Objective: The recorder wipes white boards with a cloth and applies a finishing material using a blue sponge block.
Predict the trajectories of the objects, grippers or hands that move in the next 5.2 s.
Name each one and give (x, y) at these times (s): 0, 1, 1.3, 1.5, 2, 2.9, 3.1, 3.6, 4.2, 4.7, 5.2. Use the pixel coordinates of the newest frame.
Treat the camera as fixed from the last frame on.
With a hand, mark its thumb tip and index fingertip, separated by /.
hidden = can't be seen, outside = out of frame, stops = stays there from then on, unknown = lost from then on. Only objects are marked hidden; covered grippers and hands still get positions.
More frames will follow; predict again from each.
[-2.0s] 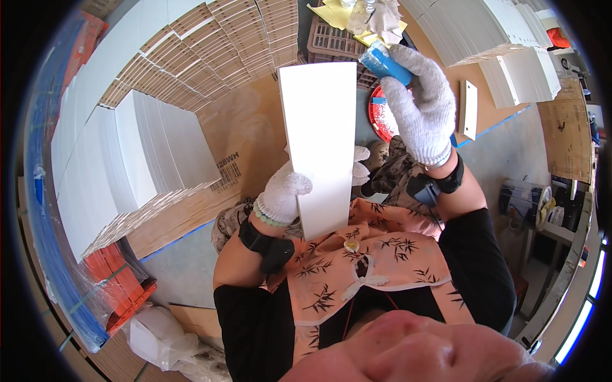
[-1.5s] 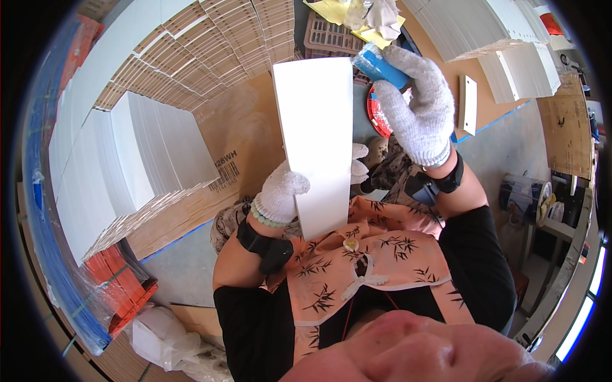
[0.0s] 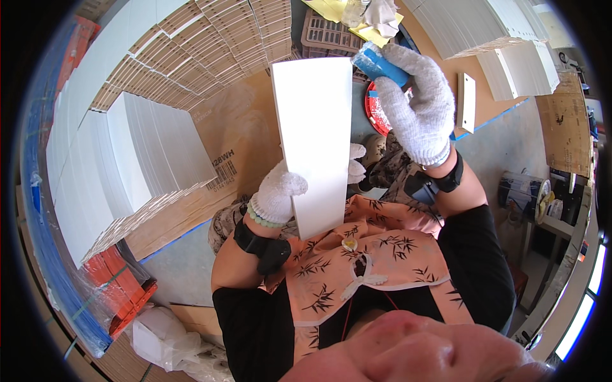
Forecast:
white board with two holes: (315, 143) (255, 129) (234, 139) (230, 142) (188, 146) (188, 156) (189, 154) (189, 160) (192, 153) (205, 149) (205, 150)
small blue applicator block: (380, 65) (364, 69) (340, 94) (336, 105) (299, 149) (296, 161) (294, 162) (293, 161) (297, 161) (301, 145) (296, 168)
left hand: (309, 182)/(342, 130) (207, 120)/(269, 91) (168, 129)/(218, 87) (161, 134)/(207, 89) (142, 169)/(167, 112) (141, 180)/(157, 116) (141, 175)/(158, 114) (142, 183)/(155, 118) (144, 178)/(157, 120) (146, 166)/(167, 114) (146, 160)/(171, 112)
right hand: (379, 84)/(388, 51) (368, 80)/(369, 59) (345, 104)/(344, 84) (342, 116)/(338, 97) (315, 160)/(298, 148) (307, 183)/(293, 158) (307, 184)/(291, 161) (309, 184)/(289, 163) (306, 180)/(292, 157) (316, 150)/(299, 134) (312, 156)/(290, 148)

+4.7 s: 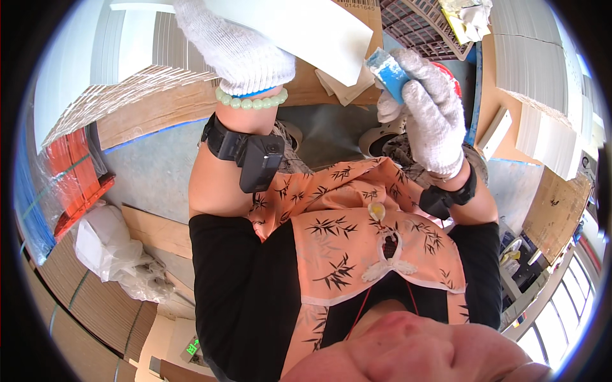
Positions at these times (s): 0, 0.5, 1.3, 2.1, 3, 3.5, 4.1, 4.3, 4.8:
white board with two holes: (263, 14) (262, 16) (262, 4) (270, 3) (258, 17) (286, 13) (278, 1) (280, 1) (276, 5)
small blue applicator block: (388, 74) (367, 96) (405, 55) (401, 57) (398, 52) (433, 45) (407, 79) (402, 85) (394, 85)
left hand: (166, 2)/outside outside outside outside (151, 27)/outside outside outside outside outside
right hand: (404, 90)/(390, 62) (397, 93)/(371, 71) (432, 62)/(411, 40) (386, 84)/(416, 63) (391, 72)/(410, 55) (426, 58)/(437, 50) (408, 96)/(415, 71) (406, 109)/(411, 77) (399, 107)/(403, 78)

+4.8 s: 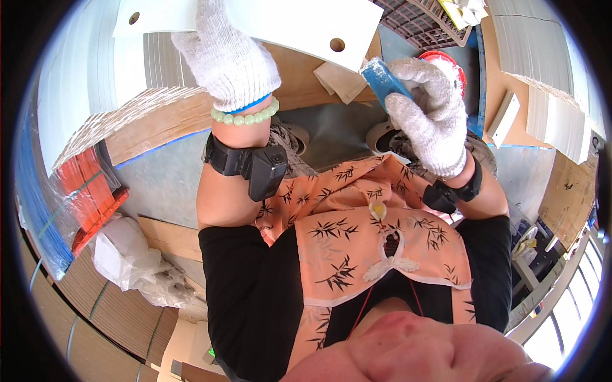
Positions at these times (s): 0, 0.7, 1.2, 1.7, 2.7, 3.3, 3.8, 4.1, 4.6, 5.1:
white board with two holes: (256, 17) (255, 18) (260, 21) (260, 22) (272, 25) (273, 27) (272, 26) (268, 10) outside (365, 12)
small blue applicator block: (384, 83) (384, 84) (386, 84) (386, 84) (385, 86) (387, 86) (389, 82) (376, 109) (444, 65) (453, 53)
left hand: outside outside outside outside outside outside outside outside (328, 18)/outside (373, 45)/(369, 8)
right hand: (392, 105)/(393, 75) (383, 107)/(390, 76) (381, 108)/(392, 75) (379, 108)/(391, 75) (377, 111)/(387, 79) (377, 110)/(388, 81) (383, 105)/(394, 75) (386, 128)/(381, 99) (444, 85)/(451, 59) (452, 74)/(459, 46)

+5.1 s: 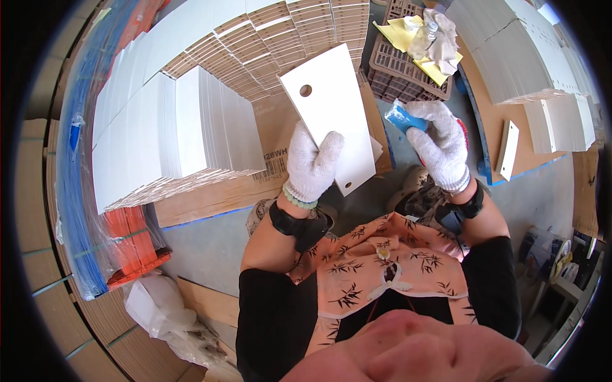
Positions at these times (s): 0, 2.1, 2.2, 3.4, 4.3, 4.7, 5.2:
white board with two holes: (335, 115) (361, 123) (364, 123) (385, 143) (370, 142) (346, 141) (343, 142)
small blue applicator block: (404, 118) (450, 168) stops
clear plastic bottle: (421, 40) (421, 40) (421, 40) (421, 40) (421, 40) (432, 47) (443, 50)
left hand: (341, 136)/(339, 109) (356, 126)/(351, 113) (361, 127)/(357, 113) (379, 159)/(383, 128) (363, 136)/(371, 124) (333, 138)/(335, 125) (333, 136)/(333, 125)
right hand: (412, 134)/(409, 110) (458, 181)/(467, 181) (463, 178)/(471, 179) (394, 123)/(390, 99) (439, 56)/(443, 52) (434, 40)/(447, 31) (437, 46)/(458, 39)

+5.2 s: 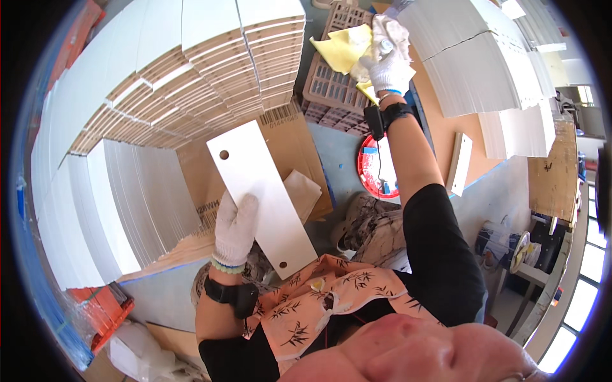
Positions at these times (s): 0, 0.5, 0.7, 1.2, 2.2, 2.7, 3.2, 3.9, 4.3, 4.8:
white board with two holes: (263, 199) (263, 203) (264, 198) (273, 201) (278, 203) (283, 202) (289, 205) (292, 209) (287, 207) (277, 214)
clear plastic bottle: (371, 63) (370, 90) (372, 111) (331, 177) (250, 219) (249, 213) (252, 213) (241, 223) (237, 226) (294, 160)
left hand: (252, 197)/(251, 181) (248, 194)/(251, 178) (248, 192)/(252, 177) (261, 195)/(264, 174) (266, 193)/(275, 179) (272, 190)/(282, 176) (282, 193)/(287, 179) (283, 195)/(290, 181) (275, 194)/(284, 176) (260, 197)/(269, 183)
right hand: (364, 58)/(389, 47) (372, 82)/(393, 50) (378, 102)/(394, 63) (348, 160)/(336, 108) (336, 158)/(299, 135) (336, 157)/(291, 139) (329, 157)/(293, 139) (325, 153)/(282, 145) (330, 155)/(291, 134) (361, 110)/(369, 68)

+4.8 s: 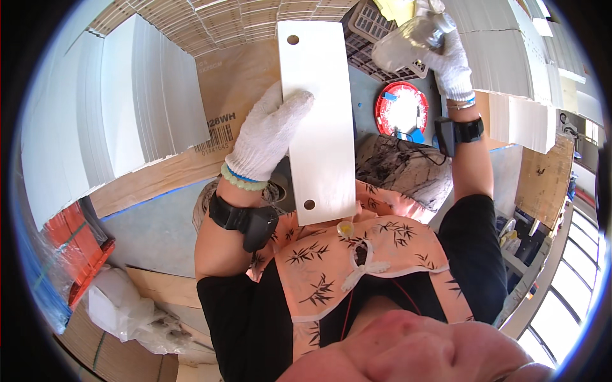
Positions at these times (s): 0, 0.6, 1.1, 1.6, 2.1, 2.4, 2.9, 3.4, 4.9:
white board with two holes: (320, 122) (298, 114) (285, 114) (271, 111) (282, 109) (296, 113) (310, 132) (329, 118) (277, 86)
clear plastic bottle: (409, 42) (427, 21) (408, 19) (394, 25) stops
folded off-white wiping cloth: hidden (338, 106) (338, 106) (328, 111) (324, 97) (297, 55) (284, 60) (370, 40) hidden
left hand: (309, 96)/(315, 88) (281, 90)/(285, 80) (272, 96)/(274, 84) (251, 94)/(252, 82) (266, 95)/(270, 81) (284, 99)/(290, 84) (300, 112)/(308, 92) (314, 122)/(331, 95) (248, 74)/(254, 59)
right hand: (415, 48)/(430, 16) (427, 17)/(445, 7) (408, 20)/(440, 15) (336, 97)/(339, 96) (333, 103)/(337, 97) (345, 99)/(332, 79) (296, 89)/(287, 79) outside (358, 69)/(358, 55)

